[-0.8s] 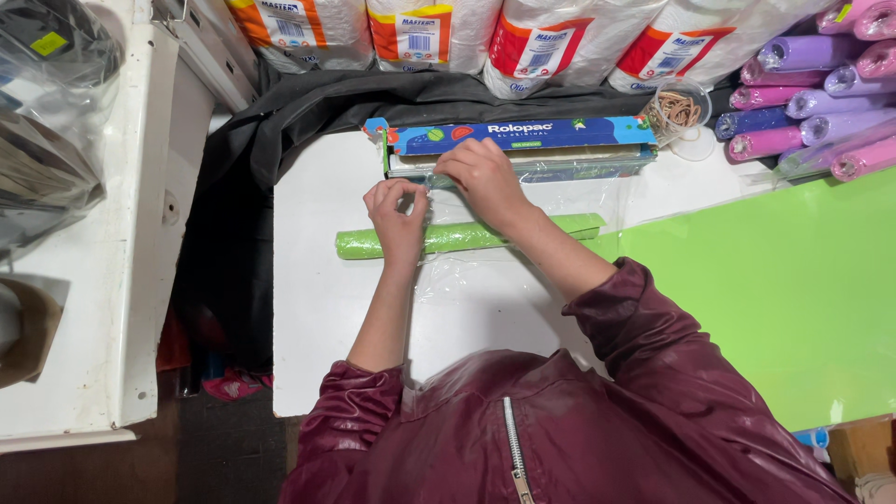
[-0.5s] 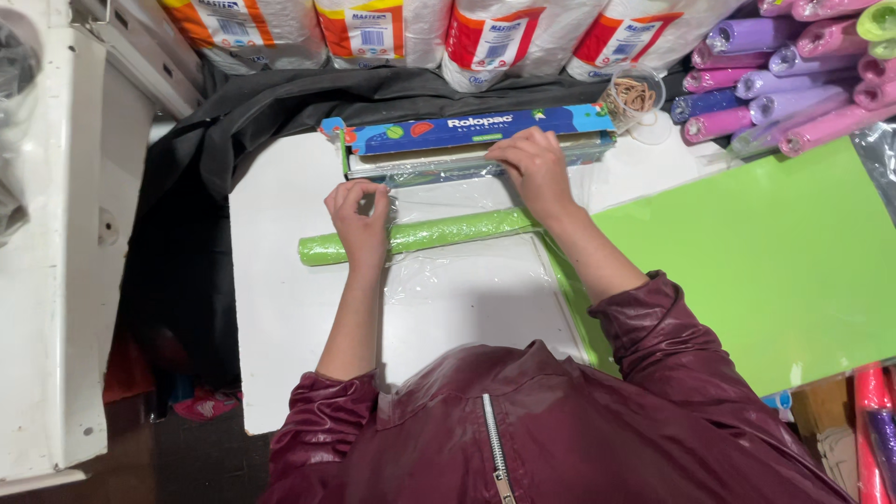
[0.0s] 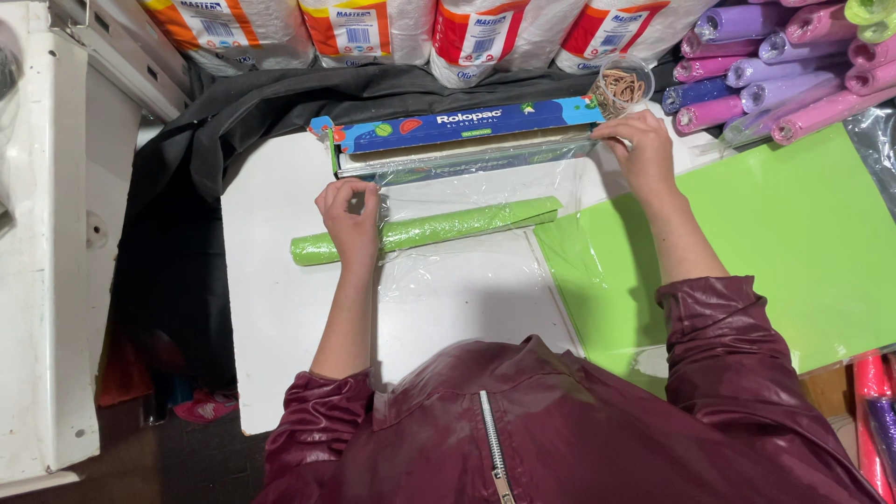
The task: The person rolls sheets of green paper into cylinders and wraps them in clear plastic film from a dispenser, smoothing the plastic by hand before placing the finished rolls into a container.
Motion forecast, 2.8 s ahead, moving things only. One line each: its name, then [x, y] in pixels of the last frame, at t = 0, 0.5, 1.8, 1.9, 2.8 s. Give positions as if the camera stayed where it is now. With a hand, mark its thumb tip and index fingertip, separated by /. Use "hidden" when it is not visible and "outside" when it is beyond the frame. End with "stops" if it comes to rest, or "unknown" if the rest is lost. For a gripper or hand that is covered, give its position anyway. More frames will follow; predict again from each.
rolled green paper sheet: [426, 230] [428, 232] [395, 176] [403, 194] [423, 274]
sheet of clear plastic film: [483, 224] [467, 223] [462, 166] [472, 180] [479, 249]
left hand: [373, 187]/[374, 193] [361, 189]/[365, 186] [317, 185]/[333, 146] [325, 199]/[350, 171] [378, 283]/[390, 258]
right hand: [600, 138]/[591, 137] [510, 231]/[511, 205] [646, 216]/[568, 248] [633, 220]/[525, 216] [574, 219]/[574, 198]

